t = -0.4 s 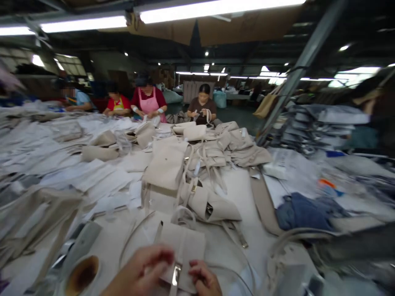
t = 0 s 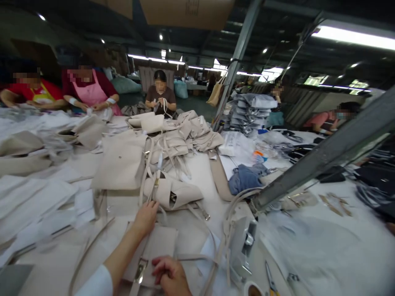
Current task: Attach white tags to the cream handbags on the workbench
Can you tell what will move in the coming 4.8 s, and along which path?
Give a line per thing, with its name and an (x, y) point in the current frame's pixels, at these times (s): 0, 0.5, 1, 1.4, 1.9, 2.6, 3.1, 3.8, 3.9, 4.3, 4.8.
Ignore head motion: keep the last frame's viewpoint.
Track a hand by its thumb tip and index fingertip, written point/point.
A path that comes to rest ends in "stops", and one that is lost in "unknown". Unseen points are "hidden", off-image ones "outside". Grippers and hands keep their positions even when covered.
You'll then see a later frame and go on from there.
cream handbag with top handle: (151, 259) (154, 250) (138, 271) (131, 280) (128, 287) (138, 281) (139, 280) (140, 276) (138, 277) (139, 275) (139, 271)
narrow cream strap tag: hidden hidden (230, 215) (148, 274) outside (133, 275) (134, 266) (136, 265) (135, 264) (137, 265) (137, 253)
left hand: (154, 217)/(160, 207) (148, 208)/(143, 219) (144, 218)/(141, 226) (133, 225)/(140, 221) (151, 260)/(157, 252) (131, 276)/(126, 278) (141, 273)/(130, 275) (139, 265)/(133, 271) (140, 263)/(134, 270) (136, 270)/(131, 265) (131, 264)/(138, 265)
right hand: (158, 282)/(151, 278) (226, 228)/(223, 224) (222, 216)/(224, 217) (134, 252)/(139, 241) (135, 274)/(140, 263) (132, 265)/(137, 252) (136, 273)/(135, 254) (130, 278)/(133, 257) (130, 276)/(134, 256) (136, 269)/(144, 254) (139, 262)/(143, 258)

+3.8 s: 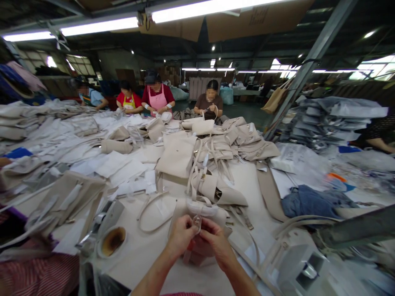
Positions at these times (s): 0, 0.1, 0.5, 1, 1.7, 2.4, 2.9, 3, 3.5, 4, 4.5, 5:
cream handbag with top handle: (199, 234) (198, 234) (198, 233) (200, 229) (200, 231) (196, 227) (200, 225) (202, 224) (204, 224) (201, 224) (202, 223) (201, 221)
narrow cream strap tag: (196, 225) (195, 225) (196, 226) (198, 217) (195, 223) (197, 220) (199, 212) (200, 212) (201, 213) (200, 211) stops
white wrapping paper sheet: hidden hidden hidden hidden hidden outside outside outside outside outside (233, 273) (233, 273)
left hand: (196, 228)/(193, 229) (197, 227)/(193, 229) (198, 227)/(193, 224) (196, 221)/(200, 224) (194, 218)/(197, 220) (201, 219)/(200, 225) (204, 216)/(201, 217) (205, 217)/(201, 218) (205, 218)/(203, 219) (203, 217)/(202, 217) stops
right hand: (196, 229)/(195, 219) (195, 228)/(195, 219) (195, 229)/(199, 223) (199, 223)/(201, 223) (187, 244)/(184, 235) (209, 253)/(204, 226) outside outside outside outside (255, 291)/(251, 278) outside

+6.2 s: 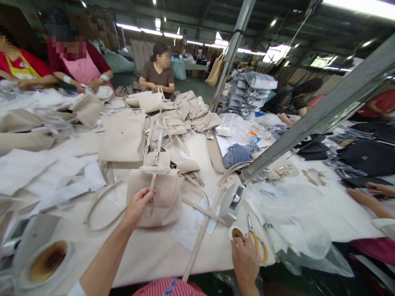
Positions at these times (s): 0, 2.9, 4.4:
white wrapping paper sheet: (187, 227) (158, 208) (160, 207)
left hand: (154, 191)/(155, 192) (151, 196)/(142, 196) (152, 194)/(143, 196)

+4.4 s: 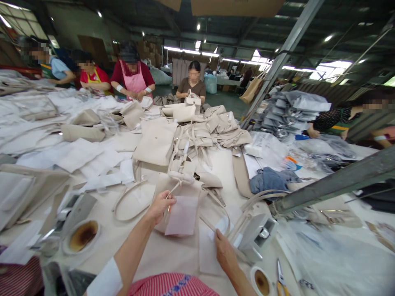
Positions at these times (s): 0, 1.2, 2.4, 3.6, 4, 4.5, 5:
cream handbag with top handle: (178, 206) (172, 217) (174, 217) (171, 216) (171, 213) (176, 212) (177, 212)
narrow cream strap tag: (172, 192) (164, 203) (172, 201) (176, 195) (174, 202) hidden hidden
white wrapping paper sheet: (181, 215) (172, 229) (172, 220) (174, 220) (177, 215) (179, 215) (180, 208)
left hand: (177, 201)/(169, 200) (169, 215)/(162, 210) (169, 216)/(162, 212) (168, 223)/(171, 216) (171, 232)/(175, 214) (179, 202)/(176, 204) (181, 197)/(177, 197)
right hand: (223, 246)/(214, 234) (182, 215)/(187, 207) (174, 203)/(172, 199) (175, 196)/(176, 196) (176, 197)/(179, 191) (183, 196)/(183, 191) (179, 215)/(182, 205)

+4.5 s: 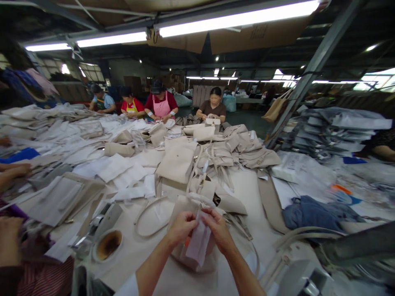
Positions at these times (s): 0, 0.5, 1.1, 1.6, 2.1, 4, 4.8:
cream handbag with top handle: (196, 234) (196, 235) (196, 230) (194, 235) (194, 235) (195, 223) (187, 230)
white wrapping paper sheet: (199, 238) (200, 231) (192, 228) (188, 236) (189, 239) (191, 224) (192, 221)
left hand: (200, 223)/(196, 226) (201, 218)/(197, 218) (195, 213)/(197, 215) (196, 216)/(195, 221) (193, 218)/(193, 220) (202, 209)/(198, 212) (193, 217)/(194, 208)
right hand: (203, 218)/(203, 213) (199, 239)/(202, 227) (181, 251)/(193, 223) (197, 220)/(198, 220) (195, 216)/(195, 220) unknown

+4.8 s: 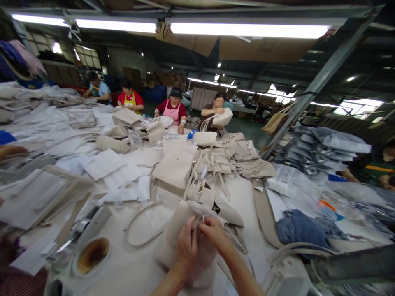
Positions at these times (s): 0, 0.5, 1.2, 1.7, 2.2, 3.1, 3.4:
cream handbag with top handle: (188, 245) (191, 247) (189, 249) (189, 248) (189, 248) (192, 253) (198, 249)
white wrapping paper sheet: (194, 234) (192, 249) (188, 253) (193, 236) (194, 234) (195, 267) (190, 264)
left hand: (196, 230)/(196, 219) (197, 233)/(194, 231) (195, 233)/(184, 233) (189, 238)/(189, 236) (190, 238)/(191, 238) (203, 245)/(193, 242) (197, 243)/(187, 244)
right hand: (200, 227)/(201, 231) (198, 233)/(200, 229) (198, 226)/(196, 226) (202, 237)/(195, 223) (199, 237)/(194, 221) (199, 238)/(193, 228) (199, 244)/(192, 232)

